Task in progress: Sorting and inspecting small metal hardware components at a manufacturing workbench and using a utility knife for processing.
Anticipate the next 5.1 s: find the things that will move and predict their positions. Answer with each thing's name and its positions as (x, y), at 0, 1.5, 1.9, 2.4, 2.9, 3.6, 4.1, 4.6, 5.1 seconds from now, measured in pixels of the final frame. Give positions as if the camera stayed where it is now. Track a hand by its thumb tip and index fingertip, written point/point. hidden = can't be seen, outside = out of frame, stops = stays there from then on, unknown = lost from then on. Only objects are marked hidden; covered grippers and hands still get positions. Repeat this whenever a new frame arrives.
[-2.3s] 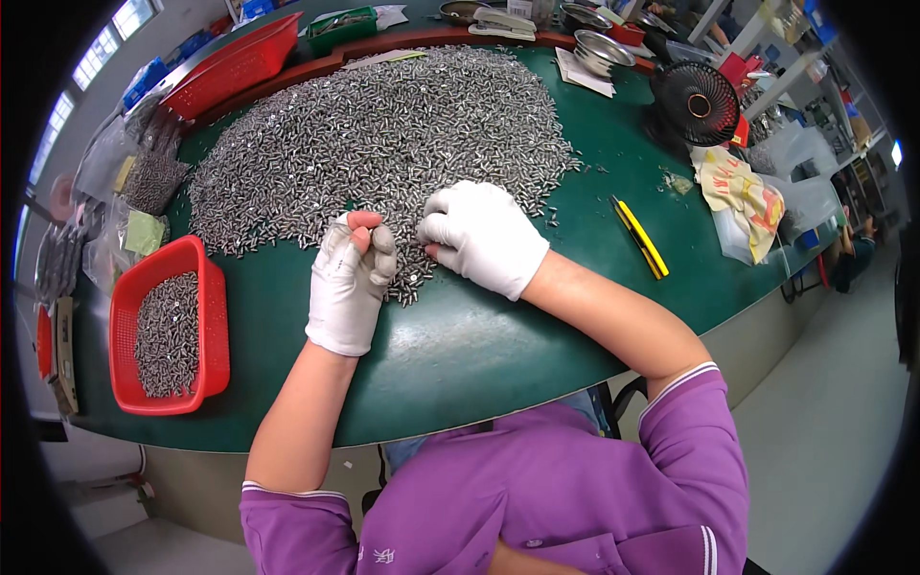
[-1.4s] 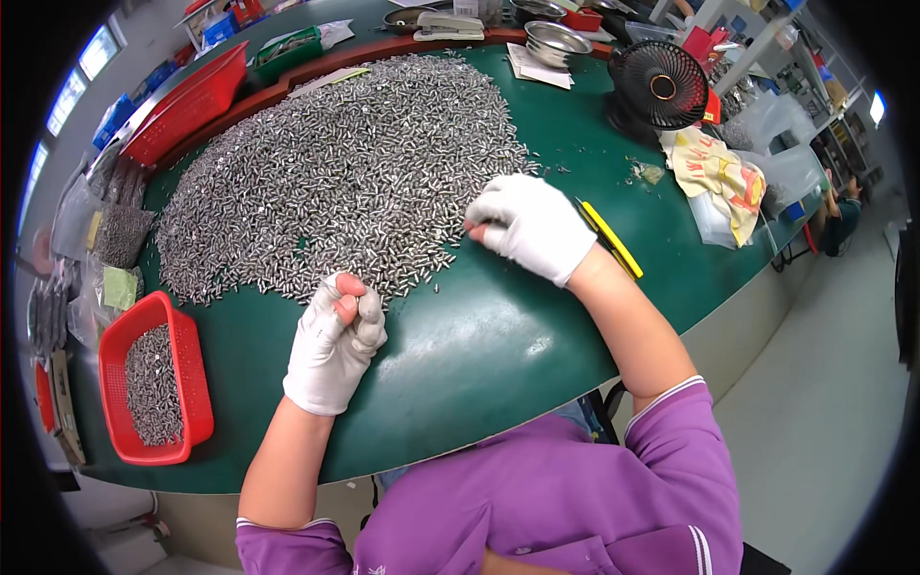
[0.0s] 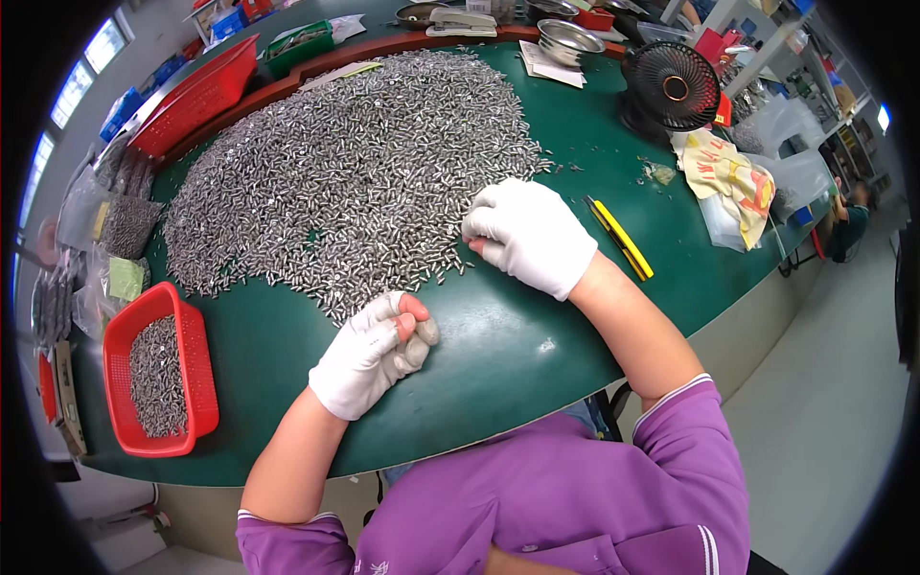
left hand: (406, 318)/(418, 316) (433, 328)/(433, 324) (414, 316)/(425, 324) (404, 306)/(424, 317) (395, 303)/(418, 314) (391, 298)/(411, 305) (386, 294)/(404, 308) (412, 321)/(426, 310) (410, 311)/(427, 320)
right hand: (478, 246)/(476, 236) (434, 318)/(424, 306) (451, 268)/(440, 253) (470, 267)/(467, 264) (467, 255)/(465, 252) (486, 253)/(484, 247) (471, 258)/(450, 242) (432, 321)/(425, 306) (437, 298)/(430, 284)

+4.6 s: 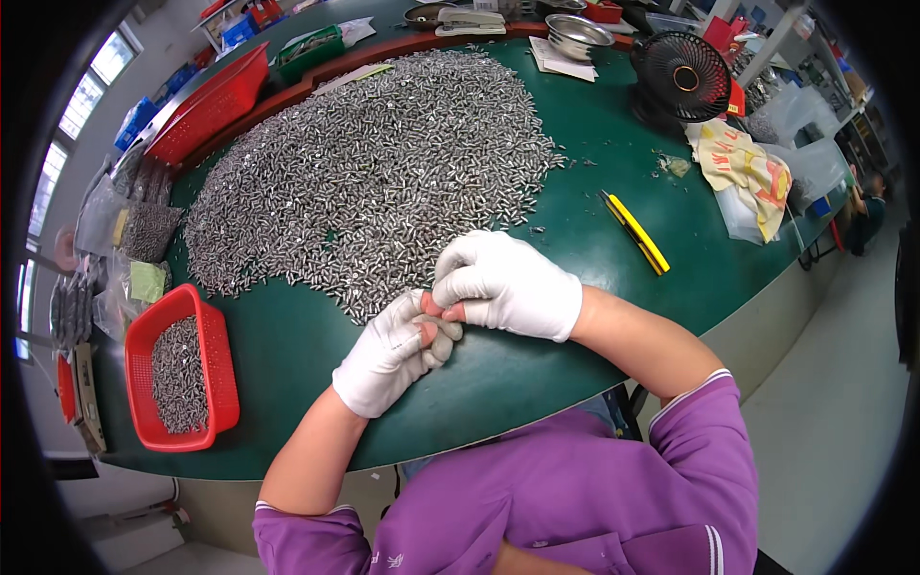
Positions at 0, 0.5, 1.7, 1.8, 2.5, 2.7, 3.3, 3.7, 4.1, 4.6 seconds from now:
left hand: (427, 318)/(442, 307) (426, 308)/(443, 317) (421, 309)/(435, 309) (421, 309)/(435, 309) (424, 307)/(441, 320) (414, 304)/(438, 314) (417, 307)/(441, 304) unknown
right hand: (448, 318)/(441, 303) (453, 295)/(445, 281) (470, 293)/(471, 281) (470, 297)/(471, 284) (471, 266)/(460, 254) (497, 257)/(480, 256) (500, 268)/(478, 267) (507, 270)/(485, 268) (512, 274)/(494, 277) (500, 241)/(504, 232)

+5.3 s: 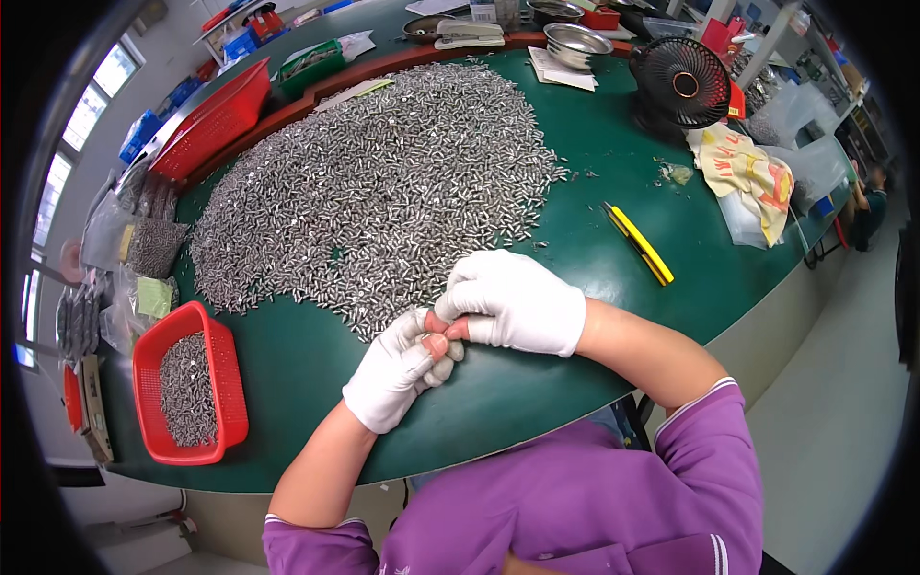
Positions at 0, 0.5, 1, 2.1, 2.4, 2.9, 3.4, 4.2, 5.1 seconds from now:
handful of small metal pins: (431, 338) (427, 340) (428, 345) (425, 344) (425, 336) (421, 340) (414, 337) (403, 333) hidden
left hand: (442, 335)/(449, 332) (420, 320)/(440, 329) (433, 327)/(446, 329) (420, 324)/(439, 322) (436, 329)/(443, 326) (413, 314)/(430, 328) (418, 318)/(424, 323) (433, 327)/(427, 327) (429, 385)/(427, 386)
right hand: (450, 335)/(448, 318) (487, 258)/(480, 253) (457, 316)/(455, 301) (468, 301)/(472, 289) (454, 319)/(454, 305) (464, 277)/(464, 269) (457, 305)/(459, 294) (456, 306)/(455, 294) (634, 242)/(647, 210)

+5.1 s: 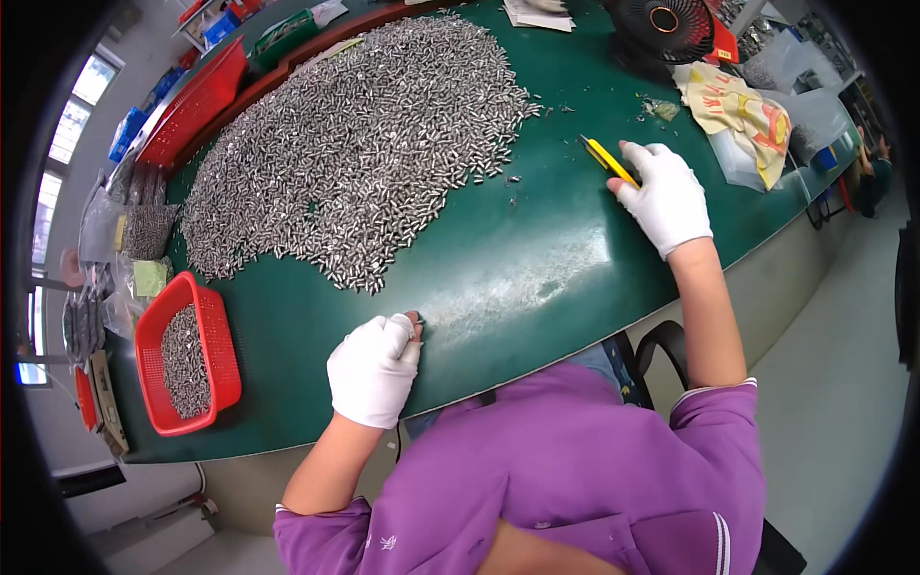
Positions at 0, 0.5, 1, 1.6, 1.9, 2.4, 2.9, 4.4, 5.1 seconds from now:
yellow utility knife: (615, 168) (501, 319) (476, 336) (477, 335) (474, 335) (496, 306) (623, 191) stops
handful of small metal pins: hidden hidden hidden hidden hidden (385, 332) hidden (388, 278) (384, 290)
left hand: (409, 334)/(405, 335) (410, 333)/(405, 327) (415, 329)/(406, 332) (417, 330)/(404, 334) (417, 334)/(405, 338) (403, 327)/(395, 324) (358, 252)/(359, 249) (400, 271)/(408, 273) (374, 267)/(397, 265)
right hand: (616, 181)/(627, 148) (519, 335)/(482, 302) (491, 356)/(456, 325) (491, 358)/(457, 326) (490, 358)/(459, 328) (508, 322)/(482, 289) (528, 247)/(516, 223) (410, 270)/(409, 254) (446, 225)/(444, 219)

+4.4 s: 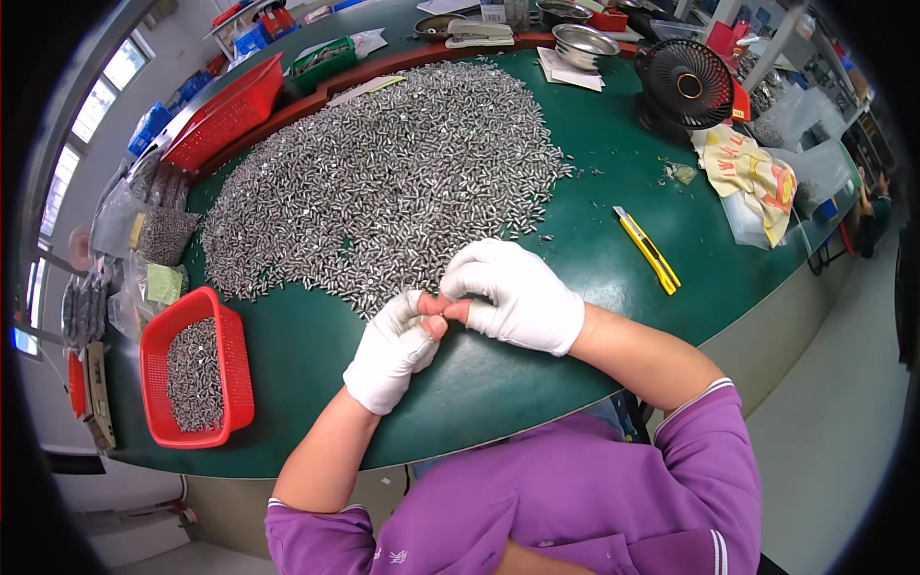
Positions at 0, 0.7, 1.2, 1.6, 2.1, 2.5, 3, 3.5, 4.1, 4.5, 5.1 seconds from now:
handful of small metal pins: (425, 319) (423, 330) (422, 331) (421, 332) (419, 334) (411, 330) (386, 317) (399, 321) (402, 321) (414, 329) (431, 339)
left hand: (439, 313)/(444, 316) (416, 307)/(435, 307) (420, 303)/(435, 312) (418, 303)/(434, 312) (419, 302)/(434, 314) (408, 299)/(426, 311) (374, 288)/(394, 297) (389, 292)/(410, 305) (393, 294)/(412, 306) (440, 321)/(447, 324) (436, 309)/(446, 322)
right hand: (450, 314)/(450, 298) (481, 272)/(479, 266) (490, 267)/(478, 261) (493, 273)/(490, 269) (500, 263)/(497, 262) (511, 242)/(508, 237) (503, 245)/(503, 242) (499, 249)/(498, 246) (508, 214)/(514, 204) (472, 309)/(473, 292) (486, 255)/(487, 248)

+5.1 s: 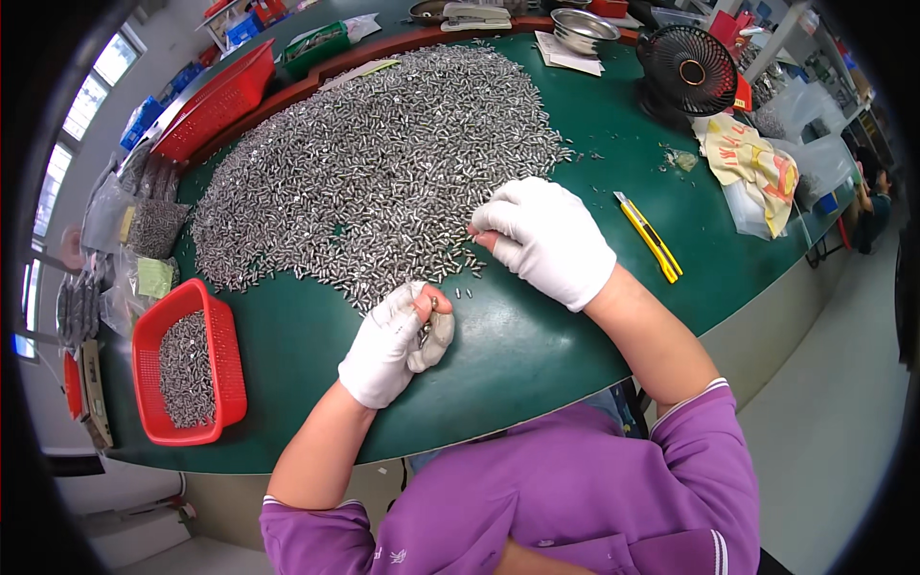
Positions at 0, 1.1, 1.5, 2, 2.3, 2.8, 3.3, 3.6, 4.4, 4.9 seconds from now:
handful of small metal pins: (425, 328) (428, 327) (419, 321) (428, 324) (425, 320) (422, 319) (403, 312) (424, 307) (375, 292) (386, 302)
left hand: (431, 296)/(441, 309) (434, 296)/(442, 307) (417, 291)/(438, 296) (434, 304)/(444, 310) (423, 293)/(440, 307) (427, 303)/(433, 302) (404, 286)/(411, 283) (441, 311)/(445, 296) (360, 269)/(386, 253) (380, 275)/(393, 269)
right hand: (482, 240)/(484, 232) (485, 246)/(481, 237) (488, 285)/(487, 282) (461, 285)/(453, 272) (477, 282)/(472, 276) (469, 291)/(471, 282) (469, 293)/(462, 284) (447, 305)/(445, 288) (454, 287)/(443, 278) (457, 304)/(453, 295)

